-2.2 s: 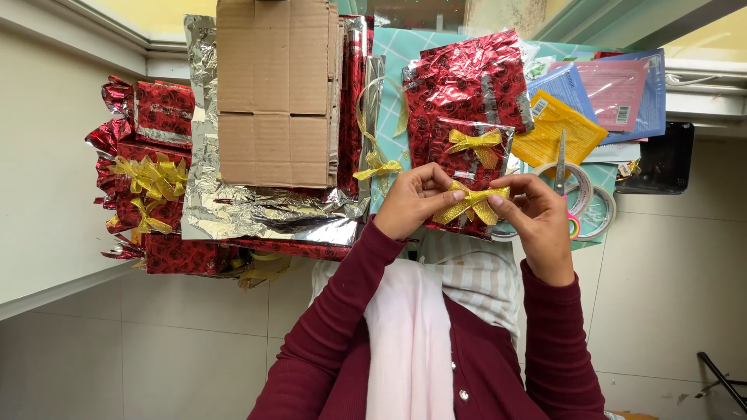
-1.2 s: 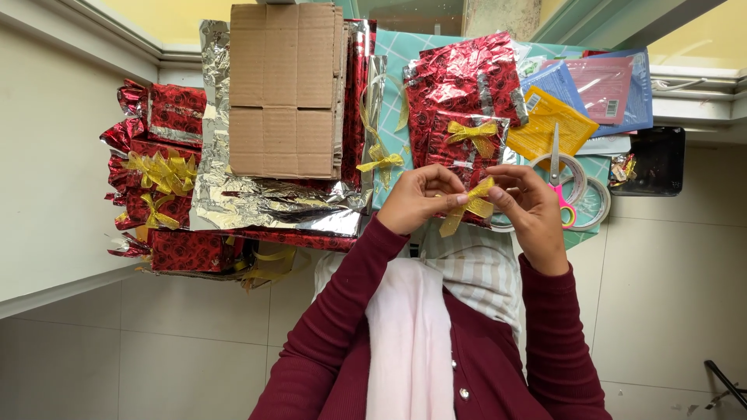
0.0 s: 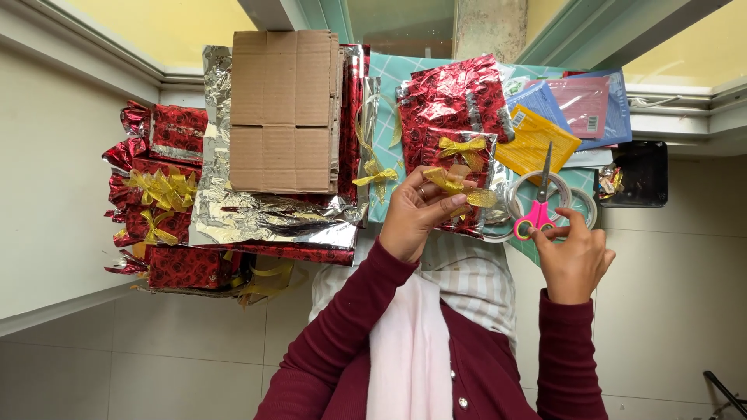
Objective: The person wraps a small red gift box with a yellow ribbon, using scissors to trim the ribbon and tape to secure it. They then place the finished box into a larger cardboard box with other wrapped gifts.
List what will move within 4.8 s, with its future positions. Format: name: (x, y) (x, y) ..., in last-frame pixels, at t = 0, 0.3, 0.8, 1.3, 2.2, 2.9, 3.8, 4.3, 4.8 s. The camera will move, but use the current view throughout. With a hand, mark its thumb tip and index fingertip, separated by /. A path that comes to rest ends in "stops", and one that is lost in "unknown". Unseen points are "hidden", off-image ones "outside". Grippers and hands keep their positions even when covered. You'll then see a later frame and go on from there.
yellow ribbon bow: (458, 188) (457, 191) (467, 201) (477, 211) (464, 200) (465, 203) (476, 211) (472, 218) (465, 196)
pink-handled scissors: (542, 198) (549, 190) (512, 240) (507, 234) (513, 241) (506, 253) (503, 241) (497, 238) (530, 210)
left hand: (464, 200)/(454, 179) (471, 197)/(457, 176) (479, 208)/(463, 191) (494, 222)/(477, 202) (476, 210)/(465, 186) (476, 226)/(472, 196) (488, 219)/(469, 197) (491, 225)/(468, 207) (476, 207)/(462, 180)
right hand: (532, 230)/(557, 213) (549, 222)/(563, 203) (472, 280)/(487, 249) (469, 276)/(477, 252) (498, 306)/(487, 257) (485, 313)/(489, 277) (488, 296)/(464, 255) (473, 283)/(466, 263) (487, 240)/(533, 225)

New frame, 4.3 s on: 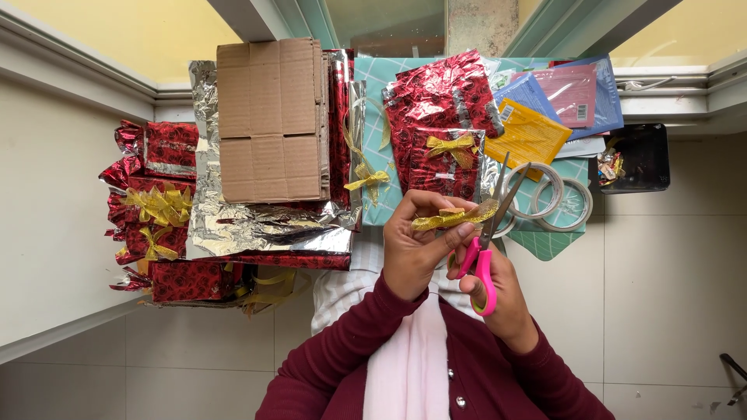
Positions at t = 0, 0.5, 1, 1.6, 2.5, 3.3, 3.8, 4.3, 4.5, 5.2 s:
yellow ribbon bow: (455, 218) (448, 198) (447, 181) (444, 177) (433, 161) (436, 165) (440, 173) stops
pink-handled scissors: (486, 236) (520, 205) (541, 184) (539, 192) stops
left hand: (474, 225)/(451, 207) (460, 207)/(445, 181) (444, 184)/(434, 168) (439, 172)/(444, 169) (433, 169)/(433, 163) (416, 185)/(436, 183) (415, 166)/(437, 165) (423, 158)/(435, 160) (434, 148)/(428, 132) (436, 141)/(426, 143)
right hand: (463, 283)/(458, 262) (478, 238)/(524, 220) (548, 205)/(568, 204) (448, 183)/(451, 162) (445, 167)/(447, 162) (449, 176)/(443, 171) (462, 153)/(458, 150) (452, 150)/(451, 154) (454, 153)/(451, 156) (450, 146)/(453, 140)

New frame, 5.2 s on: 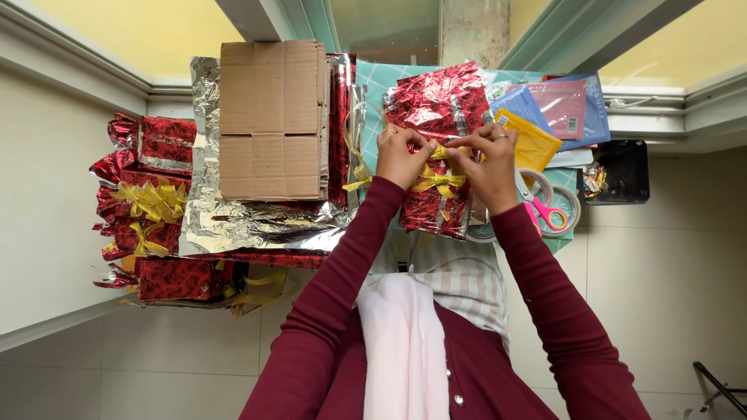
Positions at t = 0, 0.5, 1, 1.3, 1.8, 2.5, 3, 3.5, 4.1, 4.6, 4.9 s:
yellow ribbon bow: (441, 152) (435, 151) (447, 136) stops
small red foil gift box: (439, 187) (439, 187) (440, 185) (442, 184) (440, 182) (443, 171) (441, 155) stops
pink-handled scissors: (529, 198) (529, 198) (529, 198) (529, 198) (529, 198) (529, 198) (525, 195) (526, 198) (540, 204) (557, 212) (583, 198)
clear tape roll: (528, 195) (528, 195) (528, 195) (528, 195) (528, 195) (528, 195) (528, 195) (525, 195) (528, 197) (531, 202) (497, 204)
left hand: (434, 145)/(425, 147) (425, 146)/(421, 144) (422, 164)/(405, 138) (441, 178)/(422, 132) (439, 180)/(409, 144) (415, 199)/(406, 174) (440, 205)/(446, 191) (515, 226)/(535, 164) (518, 224)/(538, 174) (558, 247)/(546, 171) (519, 248)/(496, 168)
right hand: (449, 150)/(451, 144) (440, 154)/(444, 144) (491, 147)/(488, 138) (465, 189)/(481, 163) (458, 197)/(474, 171) (474, 199)/(486, 172) (524, 199)/(531, 184) (533, 228)/(546, 211) (536, 236)/(552, 215) (532, 241)/(542, 217) (531, 225)/(563, 203)

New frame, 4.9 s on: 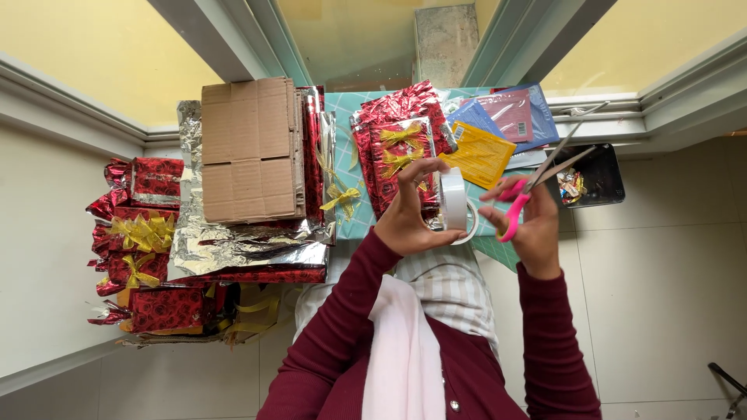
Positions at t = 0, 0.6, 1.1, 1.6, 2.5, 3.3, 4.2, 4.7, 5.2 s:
pink-handled scissors: (529, 187) (435, 163) (458, 162) (463, 152) (453, 213) (453, 227) (465, 234) (470, 235) (471, 208)
clear tape roll: (453, 201) (401, 214) (408, 234) (400, 247) (388, 234) (394, 245) (398, 257) (405, 241) (409, 214)
piece of clear tape: hidden hidden hidden hidden hidden hidden hidden (417, 173) (396, 155)
left hand: (467, 233)/(432, 160) (424, 240)/(386, 174) (421, 229)/(407, 204) (426, 249)/(422, 176) (404, 234)/(399, 164) (414, 247)/(420, 183) (415, 266)/(430, 196) (422, 245)/(415, 167) (434, 225)/(385, 144)
right hand: (477, 211)/(503, 189) (406, 186)/(428, 163) (415, 171)/(451, 160) (419, 172)/(452, 155) (449, 260)/(446, 217) (472, 265)/(463, 234) (479, 256)/(485, 243) (482, 262)/(483, 244) (455, 254)/(450, 189)

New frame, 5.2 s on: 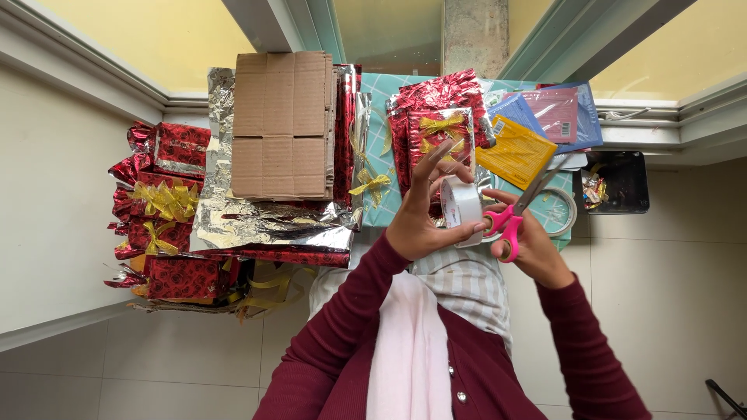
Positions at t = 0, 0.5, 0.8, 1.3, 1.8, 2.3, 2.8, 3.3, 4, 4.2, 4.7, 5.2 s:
pink-handled scissors: (517, 209) (582, 204) (573, 212) (558, 208) (540, 202) (529, 197) (519, 199) stops
clear tape roll: (462, 211) (512, 193) (530, 195) (524, 198) (530, 197) (519, 199) stops
piece of clear tape: (455, 148) (500, 154) (525, 165) (510, 178) (527, 183) (557, 179) (550, 197) (512, 223) (502, 223) (513, 228) (513, 230) (524, 239)
left hand: (485, 225)/(447, 136) (516, 218)/(488, 148) (525, 217)/(523, 161) (509, 221)/(512, 171) (527, 224)/(533, 173) (546, 229)/(552, 174) (517, 243)/(529, 195) (489, 260)/(507, 208) (474, 236)/(483, 180) (474, 230)/(473, 186) (499, 234)/(502, 211) (511, 244)/(514, 225)
right hand: (494, 255)/(491, 186) (524, 229)/(567, 181) (528, 224)/(578, 187) (527, 226)/(571, 209) (546, 233)/(559, 225) (539, 220)/(547, 215) (568, 216)/(586, 196) (521, 235)/(542, 220) (519, 231)/(532, 228) (521, 234)/(539, 228) (515, 236)/(537, 226) (549, 242)/(553, 230)

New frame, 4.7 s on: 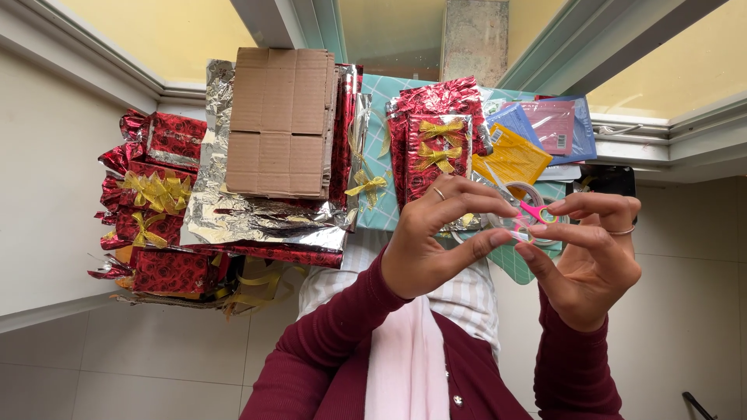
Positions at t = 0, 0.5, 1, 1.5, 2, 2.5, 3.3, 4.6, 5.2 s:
piece of clear tape: (519, 233) (530, 243) (529, 253) (520, 261) (523, 270) (529, 272) (521, 266) (514, 259) (515, 254)
left hand: (508, 237)/(511, 214) (519, 247)/(523, 229) (519, 239)/(515, 246) (512, 240)/(506, 250) (518, 244)/(510, 253) (518, 246)/(519, 217) (516, 266)/(516, 201) (510, 271)/(518, 224) (502, 263)/(503, 208)
right hand: (520, 241)/(542, 231) (554, 248)/(557, 236) (543, 265)/(556, 259) (532, 273)/(539, 268) (538, 279)/(538, 276) (534, 279)/(538, 294) (530, 263)/(541, 270) (520, 264)/(535, 257) (555, 289)/(580, 243)

